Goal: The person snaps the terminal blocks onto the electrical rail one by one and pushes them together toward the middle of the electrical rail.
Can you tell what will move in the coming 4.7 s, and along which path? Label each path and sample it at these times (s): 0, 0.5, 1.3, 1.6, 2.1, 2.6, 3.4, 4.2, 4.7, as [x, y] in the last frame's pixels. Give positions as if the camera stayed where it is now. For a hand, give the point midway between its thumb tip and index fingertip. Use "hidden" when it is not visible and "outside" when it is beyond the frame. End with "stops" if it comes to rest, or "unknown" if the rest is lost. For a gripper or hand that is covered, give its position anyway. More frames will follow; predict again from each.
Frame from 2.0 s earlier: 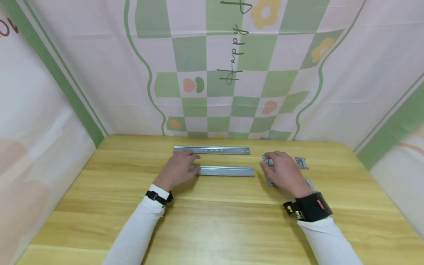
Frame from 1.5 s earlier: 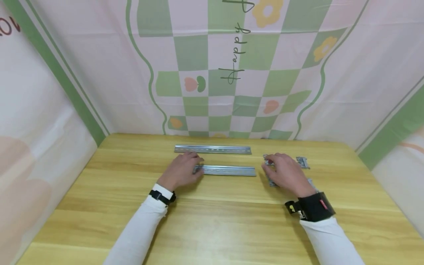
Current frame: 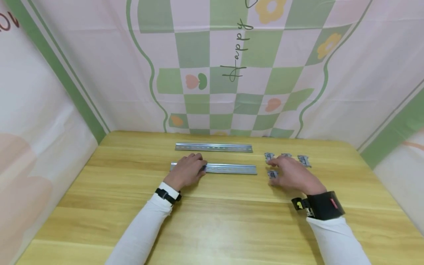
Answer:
grey terminal block: [273, 177] [273, 177] [273, 177] [273, 176] [270, 174] [269, 173] [267, 173] [262, 172] [257, 171]
right hand: [277, 174] [279, 176] [278, 178] [278, 178] [275, 175] [274, 174] [271, 175] [268, 171] [265, 172]

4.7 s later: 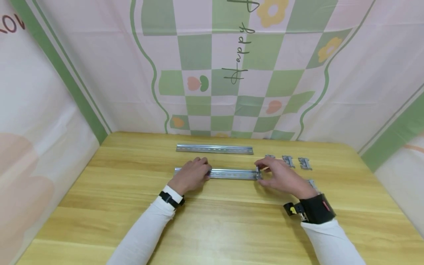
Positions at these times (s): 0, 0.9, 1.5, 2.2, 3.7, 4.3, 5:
grey terminal block: [258, 173] [241, 173] [230, 171] [223, 171] [217, 170] stops
right hand: [266, 174] [250, 171] [238, 169] [230, 168] [224, 167] stops

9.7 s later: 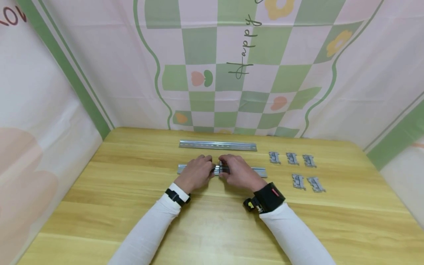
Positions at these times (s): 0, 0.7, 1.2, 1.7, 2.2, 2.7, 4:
right hand: [228, 167] [227, 167] [228, 167] [229, 167] [233, 167] [248, 167] [295, 175]

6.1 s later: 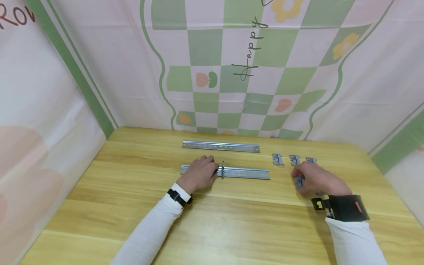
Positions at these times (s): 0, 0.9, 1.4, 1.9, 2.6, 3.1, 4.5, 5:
grey terminal block: [299, 182] [291, 178] [285, 175] [276, 172] [263, 171] [252, 170] [242, 170] [237, 170]
right hand: [305, 186] [295, 181] [290, 179] [284, 173] [270, 171] [260, 170] [251, 171] [246, 170]

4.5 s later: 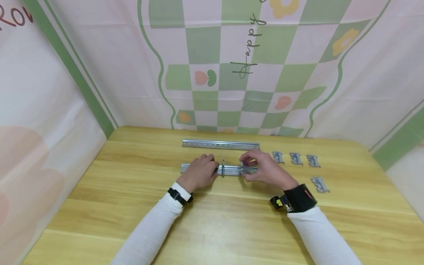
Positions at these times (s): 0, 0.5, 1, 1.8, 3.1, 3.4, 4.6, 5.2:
grey terminal block: [242, 169] [237, 169] [233, 169] [230, 168] [226, 167] stops
right hand: [251, 169] [246, 168] [242, 168] [239, 167] [235, 165] stops

